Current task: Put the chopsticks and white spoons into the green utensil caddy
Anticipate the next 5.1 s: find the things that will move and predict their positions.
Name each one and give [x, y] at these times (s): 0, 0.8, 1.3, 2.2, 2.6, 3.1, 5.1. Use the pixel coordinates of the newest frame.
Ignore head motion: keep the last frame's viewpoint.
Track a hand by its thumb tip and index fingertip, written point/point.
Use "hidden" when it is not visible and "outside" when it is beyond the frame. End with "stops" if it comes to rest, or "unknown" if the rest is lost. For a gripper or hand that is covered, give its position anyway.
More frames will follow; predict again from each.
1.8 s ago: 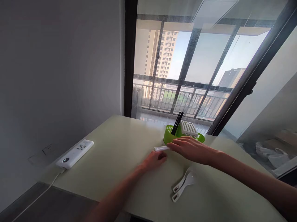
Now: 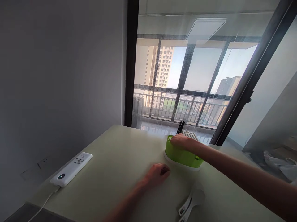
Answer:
white spoon: [185, 205] [185, 205] [189, 204] [172, 163] [178, 130] [175, 139] [172, 141]
right hand: [175, 152]/[174, 147] [195, 193]/[194, 196] [193, 200]/[193, 203] [190, 163]/[184, 164] [198, 133]/[185, 129] [176, 141]/[175, 136] unknown

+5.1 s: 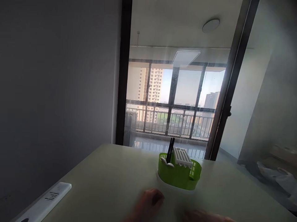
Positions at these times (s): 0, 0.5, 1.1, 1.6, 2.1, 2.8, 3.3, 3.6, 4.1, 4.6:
green utensil caddy: [179, 171] [179, 171] [179, 171] [179, 171] [179, 171] [179, 175] [196, 171] [211, 170] [221, 170] [221, 170]
white spoon: hidden [177, 203] [172, 143] [170, 153] [167, 154] [163, 156] [163, 156] [163, 156] hidden hidden

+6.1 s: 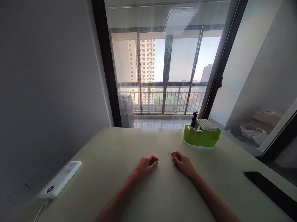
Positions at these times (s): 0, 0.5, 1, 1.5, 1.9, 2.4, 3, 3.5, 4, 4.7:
green utensil caddy: [201, 136] [201, 136] [201, 136] [201, 136] [201, 136] [201, 136] [201, 136] [202, 135] [198, 137] [168, 139]
right hand: [174, 157]/[171, 157] [174, 157]/[171, 157] [175, 156]/[172, 156] [174, 156]/[171, 156] [174, 156]/[171, 155] [177, 152]/[176, 151] [201, 146]/[213, 142] [203, 147]/[212, 141] [199, 149]/[207, 142] [176, 157]/[175, 144]

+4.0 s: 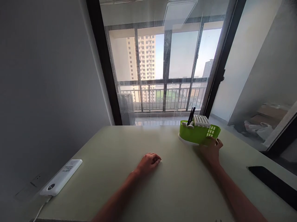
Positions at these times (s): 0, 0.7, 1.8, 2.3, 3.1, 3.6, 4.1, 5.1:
green utensil caddy: [199, 133] [168, 135] [167, 138] stops
bunch of black chopsticks: [191, 117] [191, 117] [191, 117] [191, 117] [158, 123] [156, 123] [156, 124] [150, 124]
left hand: [160, 161]/[161, 162] [160, 161]/[162, 162] [158, 156]/[159, 157] [142, 132]/[142, 134] [158, 117]/[156, 118] [163, 121]/[159, 119] [163, 120]/[160, 118] [155, 121]/[153, 126]
right hand: [200, 144]/[208, 137] [177, 153]/[175, 140] [183, 146]/[180, 143] [184, 146]/[180, 144] [184, 147]/[180, 141] stops

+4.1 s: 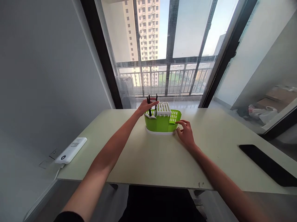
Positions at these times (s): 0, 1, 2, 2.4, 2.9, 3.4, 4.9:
bunch of black chopsticks: [151, 106] [145, 106] [125, 111] [117, 128] [108, 143] [107, 148] [108, 145]
left hand: [159, 102]/[157, 100] [151, 103]/[150, 109] [117, 103]/[120, 102] [116, 112]/[118, 113] [118, 122]/[118, 124] [119, 126]/[116, 122] [155, 116]/[153, 111]

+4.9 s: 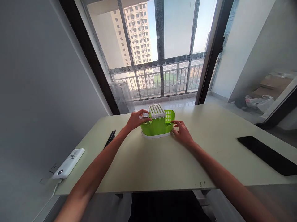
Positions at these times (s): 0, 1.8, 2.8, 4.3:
green utensil caddy: [158, 123] [158, 123] [158, 123] [121, 117]
white spoon: [148, 120] hidden [131, 137] [131, 137]
white spoon: [144, 118] hidden [120, 147] [120, 147]
white spoon: [146, 115] hidden [112, 143] [112, 143]

